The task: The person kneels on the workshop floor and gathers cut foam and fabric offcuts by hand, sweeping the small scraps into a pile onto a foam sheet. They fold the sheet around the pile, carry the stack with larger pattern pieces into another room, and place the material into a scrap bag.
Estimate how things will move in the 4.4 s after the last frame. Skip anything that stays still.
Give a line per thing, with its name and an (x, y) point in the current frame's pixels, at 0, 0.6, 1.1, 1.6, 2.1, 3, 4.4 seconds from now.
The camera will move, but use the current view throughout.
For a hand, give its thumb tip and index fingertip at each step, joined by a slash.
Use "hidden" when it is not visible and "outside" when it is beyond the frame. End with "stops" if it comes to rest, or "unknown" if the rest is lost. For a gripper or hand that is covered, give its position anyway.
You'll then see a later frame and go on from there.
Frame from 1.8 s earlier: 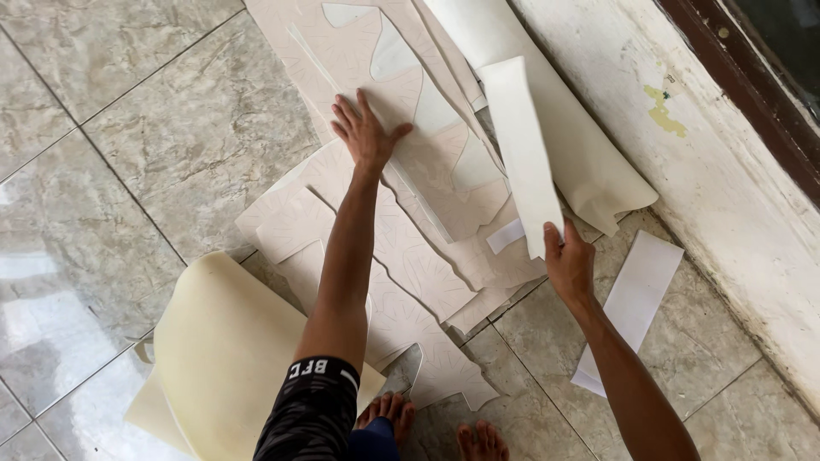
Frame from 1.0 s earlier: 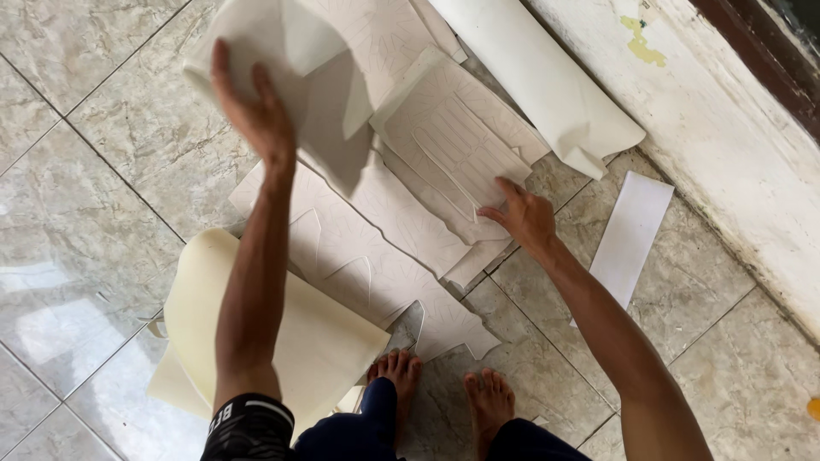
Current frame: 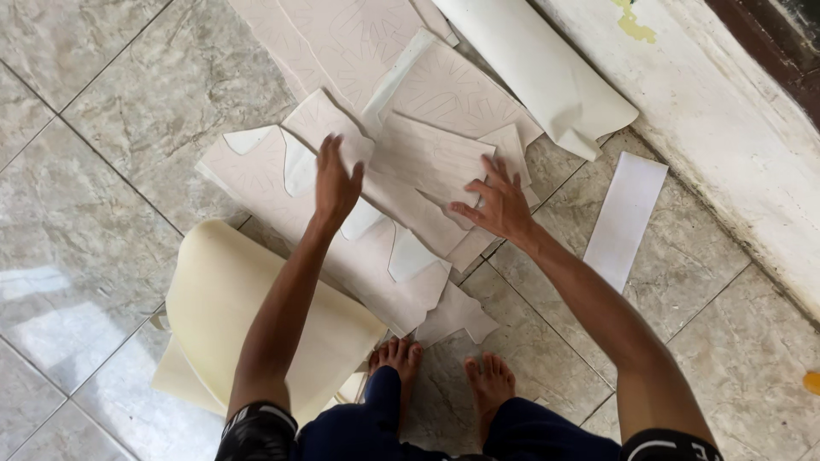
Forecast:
stack of beige pattern pieces: (365, 211) (372, 214) (339, 219) (346, 226) (390, 231) (465, 250) (556, 260)
long white fabric strip: (625, 224) (625, 224) (625, 224) (625, 224) (625, 224) (625, 224) (554, 258)
small white fabric piece: hidden hidden (463, 147) (488, 171) (485, 177) (611, 285) (555, 295)
beige piece with ruled lines: (438, 160) (432, 160) (422, 61) stops
left hand: (362, 161)/(337, 130) (341, 101)/(330, 89) (266, 218)/(256, 222) (305, 240)/(302, 250) (378, 279)/(378, 270) (441, 272)/(440, 263) (524, 284)/(525, 270)
right hand: (457, 203)/(474, 184) (499, 164)/(512, 123) (441, 144)/(473, 122) (389, 242)/(410, 229) (474, 185)/(475, 157) (594, 274)/(613, 277) (624, 315)/(625, 295)

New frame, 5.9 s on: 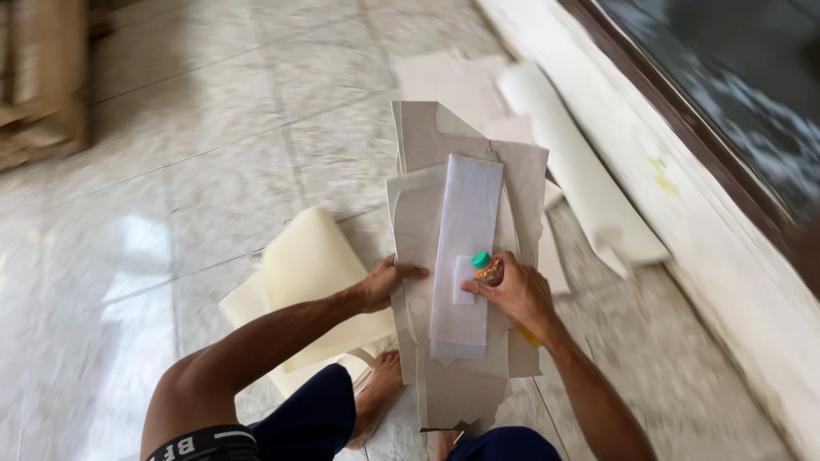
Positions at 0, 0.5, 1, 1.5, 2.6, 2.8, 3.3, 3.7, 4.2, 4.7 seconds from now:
folded cream foam sheet: (307, 288) (307, 288) (307, 288) (307, 288) (326, 287) (310, 281) (168, 266) outside hidden hidden
stack of beige pattern pieces: (442, 250) (322, 283) (360, 282) (426, 263) (469, 267) (473, 238) (449, 155) (386, 68) outside (228, 164)
long white fabric strip: (465, 256) (375, 251) (418, 261) (483, 246) (540, 255) (539, 231) (510, 164) (490, 55) outside (453, 13)
small white fabric piece: (464, 279) (385, 265) (422, 275) (477, 271) (519, 280) (523, 250) (508, 151) (479, 22) outside outside
small bottle with green cap: (493, 279) (433, 259) (459, 256) (531, 264) (588, 288) (594, 258) (588, 163) (586, 50) outside outside
left hand: (424, 275)/(430, 269) (311, 311)/(318, 301) (342, 299)/(348, 291) (331, 249)/(343, 240) (316, 298)/(281, 309) (291, 287)/(268, 278) (140, 251)/(115, 223) outside unknown
right hand: (462, 291)/(492, 271) (387, 267)/(401, 262) (424, 275)/(420, 255) (477, 278)/(480, 263) (519, 286)/(525, 265) (524, 260)/(526, 238) (508, 159)/(508, 136) (478, 28)/(470, 22) outside outside

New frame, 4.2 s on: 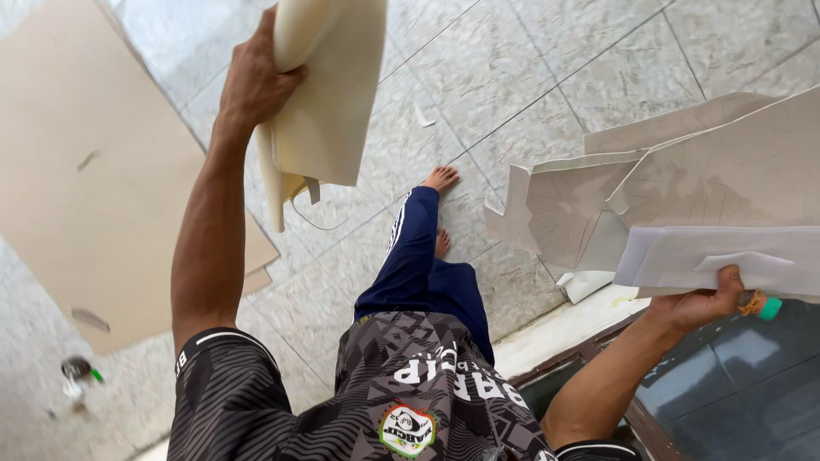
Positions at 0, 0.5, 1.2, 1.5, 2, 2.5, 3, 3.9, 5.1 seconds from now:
folded cream foam sheet: (323, 96) (245, 232) (328, 219) (394, 191) (384, 181) (378, 169) (378, 169) (378, 169) (387, 165)
stack of beige pattern pieces: (685, 186) (590, 210) (593, 238) (561, 190) (503, 200) (516, 189) (535, 182) (502, 172) (487, 174)
long white fabric strip: (724, 259) (634, 267) (625, 310) (589, 236) (531, 214) (542, 214) (550, 218) (520, 202) (525, 188)
small white fabric piece: (746, 262) (659, 267) (650, 314) (601, 240) (544, 215) (553, 216) (560, 220) (526, 205) (519, 198)
small bottle with green cap: (757, 305) (672, 304) (654, 355) (603, 267) (553, 234) (562, 236) (566, 236) (539, 215) (535, 211)
left hand: (303, 71)/(287, 10) (238, 233)/(207, 207) (326, 222)/(308, 188) (390, 190)/(382, 155) (381, 175)/(352, 143) (434, 274)/(439, 272) (435, 138)/(434, 135) (346, 158)/(343, 154) (376, 170)/(357, 142)
right hand: (729, 271)/(740, 238) (647, 275)/(649, 243) (636, 322)/(646, 286) (588, 245)/(600, 217) (546, 216)/(550, 203) (545, 222)/(557, 204) (551, 225)/(568, 214) (522, 209)/(531, 195) (516, 202)/(528, 186)

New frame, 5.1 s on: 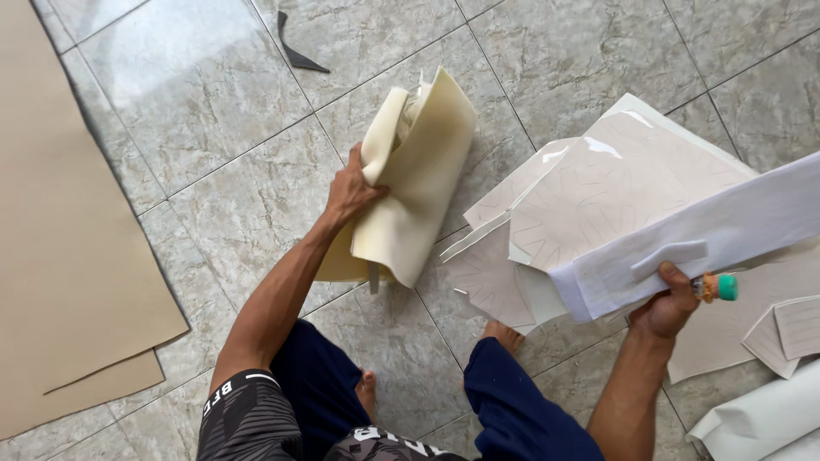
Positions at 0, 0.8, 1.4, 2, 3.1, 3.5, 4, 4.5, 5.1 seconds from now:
stack of beige pattern pieces: (596, 211) outside hidden hidden hidden hidden hidden hidden outside
small white fabric piece: (669, 259) outside hidden hidden hidden hidden hidden hidden hidden
right hand: (669, 267)/(687, 237) outside unknown

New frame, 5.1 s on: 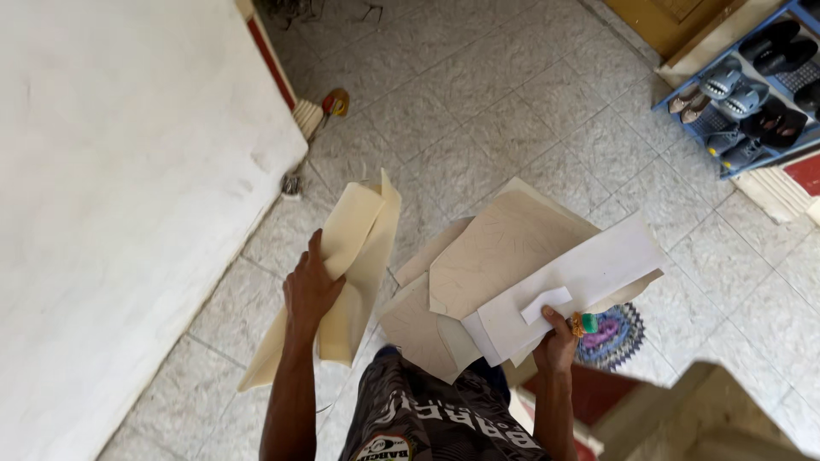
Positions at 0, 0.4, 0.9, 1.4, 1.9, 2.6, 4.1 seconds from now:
folded cream foam sheet: (352, 262) (409, 127) (413, 0) outside outside outside outside
stack of beige pattern pieces: (493, 262) (511, 134) outside outside outside outside outside
long white fabric strip: (564, 289) (578, 120) outside outside outside outside outside
small white fabric piece: (547, 305) (558, 145) outside outside outside outside outside
small bottle with green cap: (582, 325) (592, 150) outside outside outside outside outside
left hand: (342, 285)/(317, 239) (401, 141)/(376, 97) (414, 18)/outside outside outside outside outside
right hand: (546, 310)/(553, 293) (558, 148)/(568, 135) outside outside outside outside outside

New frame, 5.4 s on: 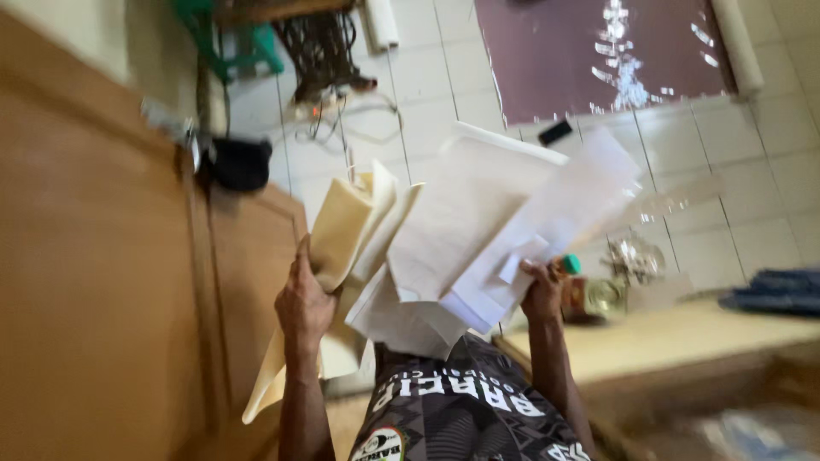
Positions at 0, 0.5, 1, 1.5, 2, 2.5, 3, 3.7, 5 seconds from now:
folded cream foam sheet: (343, 256) (392, 5) outside outside outside outside outside outside outside
stack of beige pattern pieces: (461, 230) (482, 39) outside outside outside outside outside outside outside
long white fabric strip: (541, 230) (544, 38) outside outside outside outside outside outside outside
small white fabric piece: (523, 259) (532, 57) outside outside outside outside outside outside outside
small bottle with green cap: (562, 268) (561, 61) outside outside outside outside outside outside outside
left hand: (340, 286)/(304, 236) (380, 43)/outside outside outside outside outside outside outside outside
right hand: (529, 268)/(542, 255) (533, 60)/(539, 49) outside outside outside outside outside outside outside

